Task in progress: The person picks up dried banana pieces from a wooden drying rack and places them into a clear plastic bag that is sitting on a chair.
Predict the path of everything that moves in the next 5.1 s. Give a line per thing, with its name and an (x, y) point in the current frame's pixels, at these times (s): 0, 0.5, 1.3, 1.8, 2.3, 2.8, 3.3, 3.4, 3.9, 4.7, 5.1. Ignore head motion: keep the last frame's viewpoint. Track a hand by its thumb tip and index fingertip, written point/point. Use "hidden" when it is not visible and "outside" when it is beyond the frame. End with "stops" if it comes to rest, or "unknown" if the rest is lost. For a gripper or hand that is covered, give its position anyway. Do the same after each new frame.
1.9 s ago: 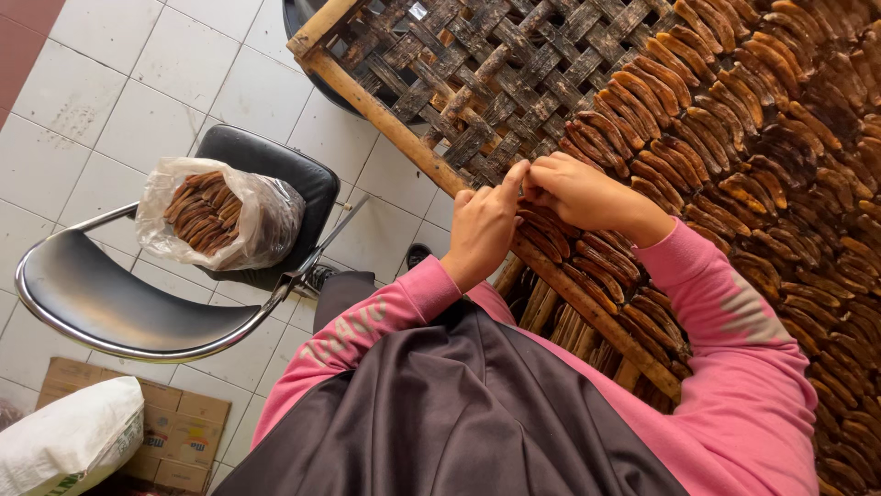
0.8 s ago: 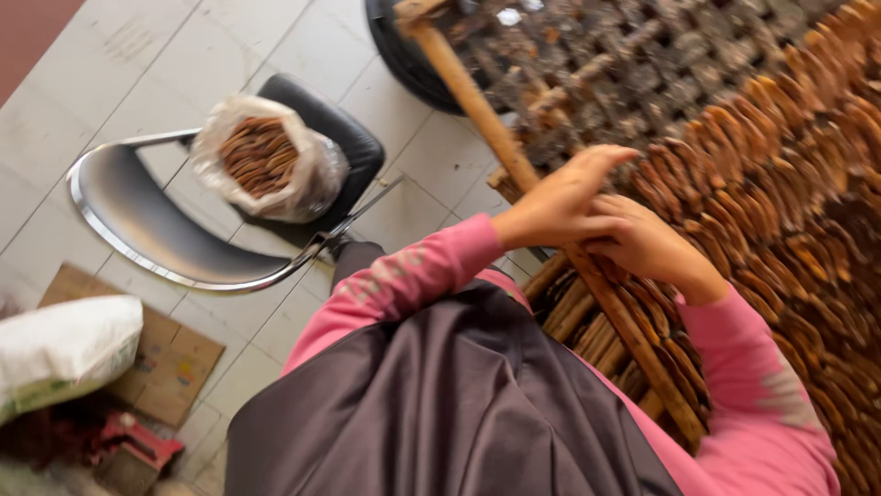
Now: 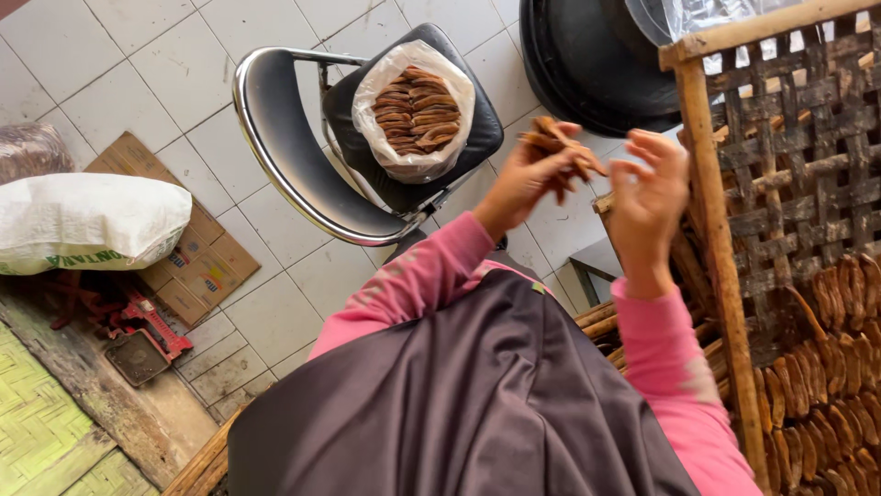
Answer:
bunch of dried banana pieces: (562, 147) (431, 106) (441, 136) (430, 135) (424, 123) (409, 116) (414, 113) (423, 118) (429, 122) hidden hidden
left hand: (567, 151)/(573, 129) (441, 109)/(439, 103) (444, 171)/(452, 154) (437, 133)/(425, 121) (429, 114)/(422, 114) (421, 110)/(407, 108) (424, 110)/(421, 105) (424, 113)/(420, 106) (440, 132)/(434, 126) (452, 150)/(444, 138) (443, 141)/(438, 133)
right hand: (610, 161)/(631, 137) (458, 113)/(456, 100) (453, 117)/(444, 118) (461, 126)/(464, 126) (450, 123)/(447, 119) (453, 107)/(449, 102) (465, 123)/(464, 122) (466, 122)/(461, 118) (455, 109)/(450, 108) (467, 124)/(464, 122) (462, 125)/(461, 122)

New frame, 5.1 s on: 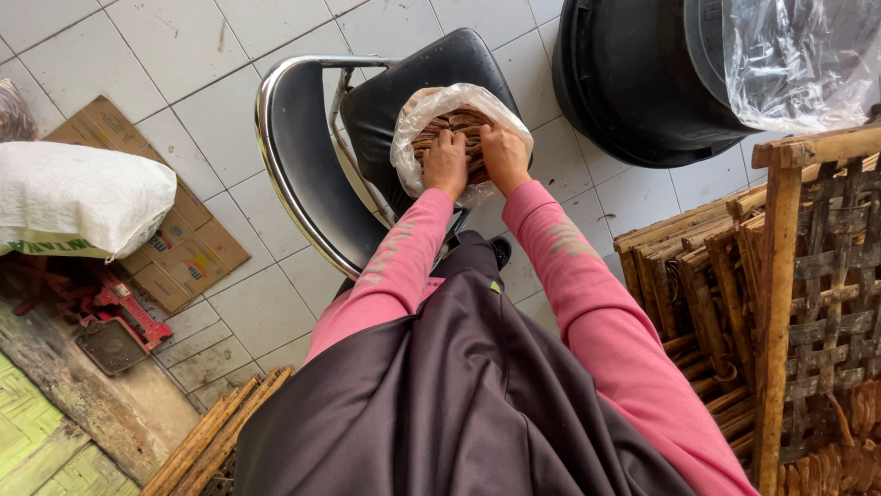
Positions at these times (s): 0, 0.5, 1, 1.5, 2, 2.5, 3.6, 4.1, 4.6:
bunch of dried banana pieces: hidden hidden hidden (801, 437) (810, 442) (813, 442) (832, 443) (833, 442) (840, 446)
left hand: (466, 157)/(461, 145) (440, 156)/(444, 151) (661, 267)/(678, 247) (845, 429)/(839, 436) (856, 428)/(845, 442) (855, 437)/(839, 436) (871, 432)/(851, 426) (859, 439)/(852, 437) (862, 454)/(858, 439)
right hand: (491, 142)/(490, 137) (486, 239)/(480, 218) outside outside outside outside (833, 472)/(860, 474) outside (836, 445)/(866, 455)

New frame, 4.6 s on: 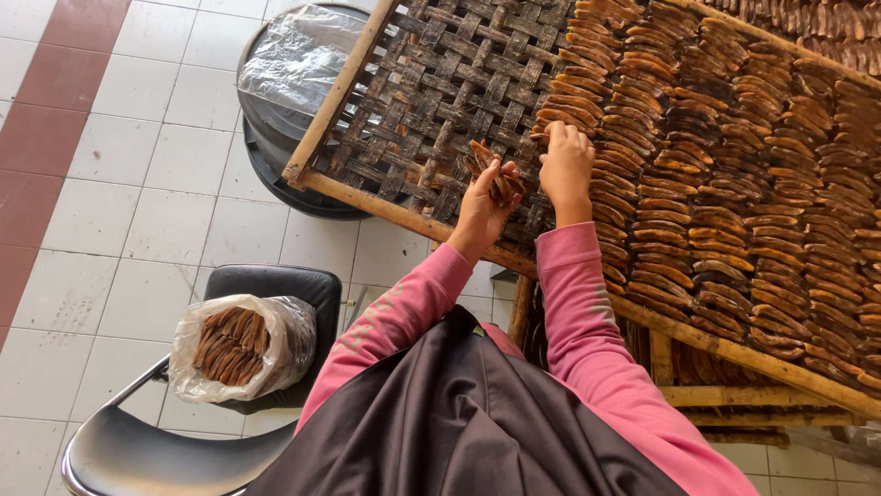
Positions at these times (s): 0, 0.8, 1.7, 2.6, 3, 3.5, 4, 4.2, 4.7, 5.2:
bunch of dried banana pieces: (496, 174) (300, 248) (268, 308) (279, 311) (275, 321) (282, 327) (282, 325) (285, 324) (274, 327) (272, 329)
left hand: (492, 165)/(497, 159) (297, 238)/(300, 228) (261, 316)/(259, 309) (288, 309)/(278, 313) (289, 314)/(275, 318) (290, 322)/(281, 333) (291, 325)/(279, 329) (294, 320)/(284, 326) (281, 317)/(282, 314) (270, 322)/(279, 318)
right hand: (542, 156)/(550, 137) (320, 225)/(310, 219) (279, 294)/(279, 293) (290, 297)/(288, 298) (277, 314)/(280, 313) (285, 312)/(281, 313) (291, 308)/(291, 308) (292, 308)/(291, 308) (278, 316)/(272, 309) (275, 315)/(265, 313)

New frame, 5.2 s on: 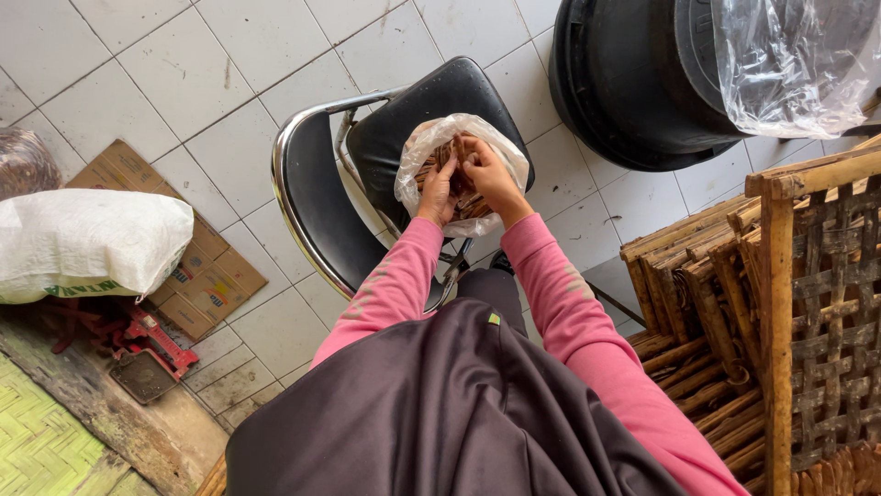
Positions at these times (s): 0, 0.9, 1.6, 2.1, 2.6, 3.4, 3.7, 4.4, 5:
left hand: (451, 156)/(456, 155) (459, 161)/(454, 160) (458, 155)/(439, 141) (463, 156)/(451, 148) (439, 164)/(441, 156) (440, 162)/(441, 166) (443, 165)/(429, 159) (455, 144)/(439, 139) (471, 164)/(458, 151)
right hand: (465, 163)/(460, 143) (482, 149)/(485, 147) (488, 153)/(485, 144) (491, 160)/(489, 149) (456, 183)/(454, 162) (462, 179)/(456, 172) (460, 172)/(465, 162) (485, 149)/(483, 140) (462, 150)/(467, 141)

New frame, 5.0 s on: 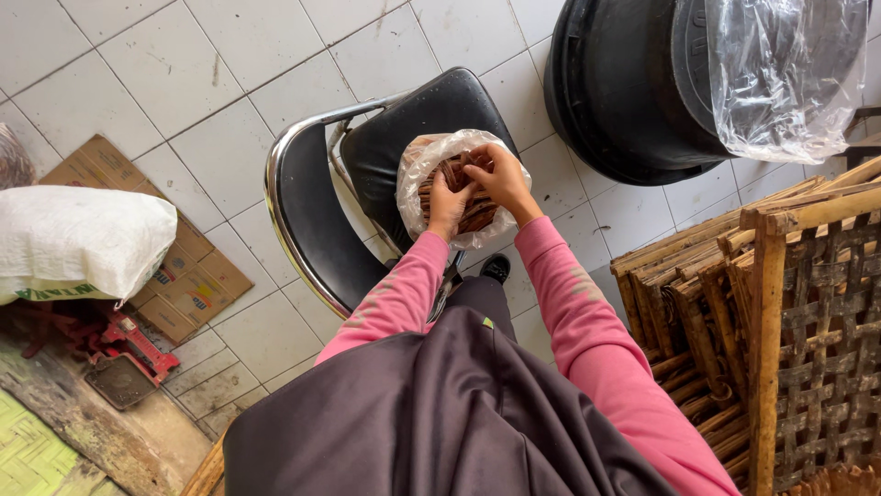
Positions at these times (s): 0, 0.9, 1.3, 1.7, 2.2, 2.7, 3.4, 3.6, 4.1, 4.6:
bunch of dried banana pieces: (453, 172) (439, 171) (439, 170) (451, 164) (454, 164) (452, 165) (453, 146) hidden hidden hidden
left hand: (478, 180)/(463, 167) (450, 165)/(442, 159) (449, 168)/(441, 158) (459, 171)/(447, 153) (462, 173)/(457, 158) (465, 167)/(453, 160) (457, 142)/(447, 147) (453, 146)/(446, 150) (451, 163)/(451, 155) (459, 158)/(448, 148)
right hand: (468, 167)/(474, 158) (486, 165)/(483, 152) (495, 170)/(487, 144) (489, 176)/(479, 164) (488, 177)/(480, 165) (473, 160)/(479, 153) (486, 151)/(485, 147) (485, 152)/(484, 138) (485, 159)/(485, 137) (479, 151)/(477, 141)

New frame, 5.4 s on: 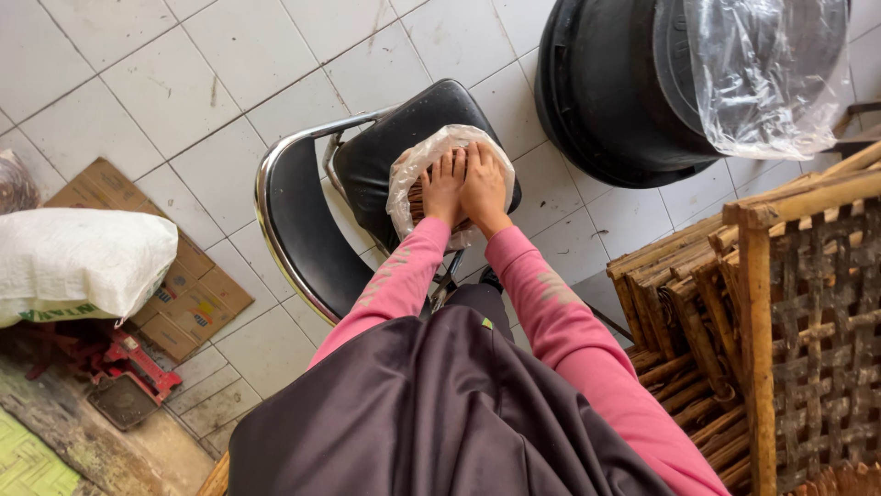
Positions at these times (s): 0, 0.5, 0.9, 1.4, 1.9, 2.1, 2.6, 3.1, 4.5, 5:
bunch of dried banana pieces: hidden hidden hidden hidden outside (787, 495) (767, 441) outside outside (790, 495)
left hand: (466, 181)/(460, 147) (438, 195)/(428, 172) (530, 334)/(526, 308) (796, 477)/(801, 475) (825, 469)/outside (824, 461)/outside (795, 432)/(807, 444) (846, 491)/outside (840, 462)/outside (834, 459)/(845, 493)
right hand: (467, 171)/(472, 145) (566, 293)/(558, 275) outside outside outside outside outside outside outside outside

